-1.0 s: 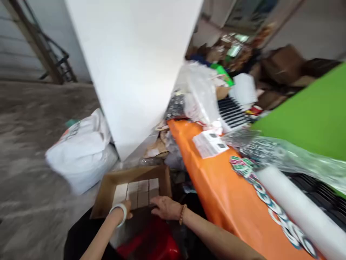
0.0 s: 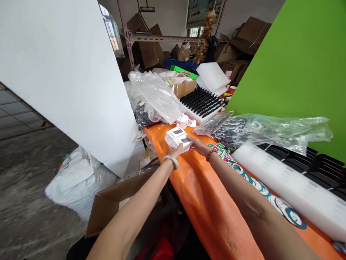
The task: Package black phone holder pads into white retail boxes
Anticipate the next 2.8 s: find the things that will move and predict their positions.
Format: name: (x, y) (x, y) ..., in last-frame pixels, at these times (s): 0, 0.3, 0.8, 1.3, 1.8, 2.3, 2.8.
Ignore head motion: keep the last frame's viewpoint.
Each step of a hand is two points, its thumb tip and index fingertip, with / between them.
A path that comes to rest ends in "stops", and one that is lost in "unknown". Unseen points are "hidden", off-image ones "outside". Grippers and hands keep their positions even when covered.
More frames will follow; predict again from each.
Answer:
stack of white retail boxes: (182, 142) (187, 153) (190, 156) (195, 160) (197, 163) (196, 164) (160, 178)
left hand: (183, 142)/(179, 143) (189, 161)/(176, 148) (195, 170)/(179, 147) (200, 173)/(185, 147) (203, 178)/(187, 148) (203, 179)/(189, 150) (164, 192)/(144, 169)
right hand: (186, 136)/(184, 141) (197, 150)/(189, 145) (203, 144)/(191, 143) (209, 151)/(198, 147) (213, 155)/(202, 150) (197, 175)/(189, 155) (165, 186)/(153, 167)

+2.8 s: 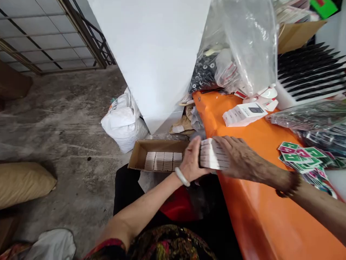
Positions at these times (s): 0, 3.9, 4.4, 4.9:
left hand: (215, 171)/(199, 138) (172, 142)/(174, 142) (232, 104)/(227, 112) (253, 115)/(239, 112)

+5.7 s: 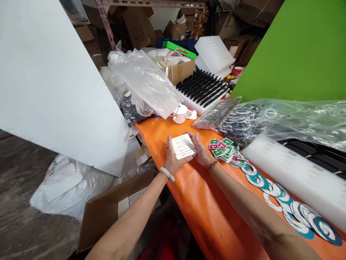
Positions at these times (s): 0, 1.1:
stack of white retail boxes: (183, 146) (161, 162)
left hand: (191, 158)/(170, 134) (168, 176)/(151, 148)
right hand: (196, 132)/(184, 133) (166, 172)/(153, 154)

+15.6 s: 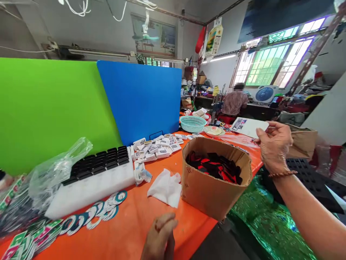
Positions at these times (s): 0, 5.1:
left hand: (167, 235)/(176, 227) (154, 214)/(153, 201)

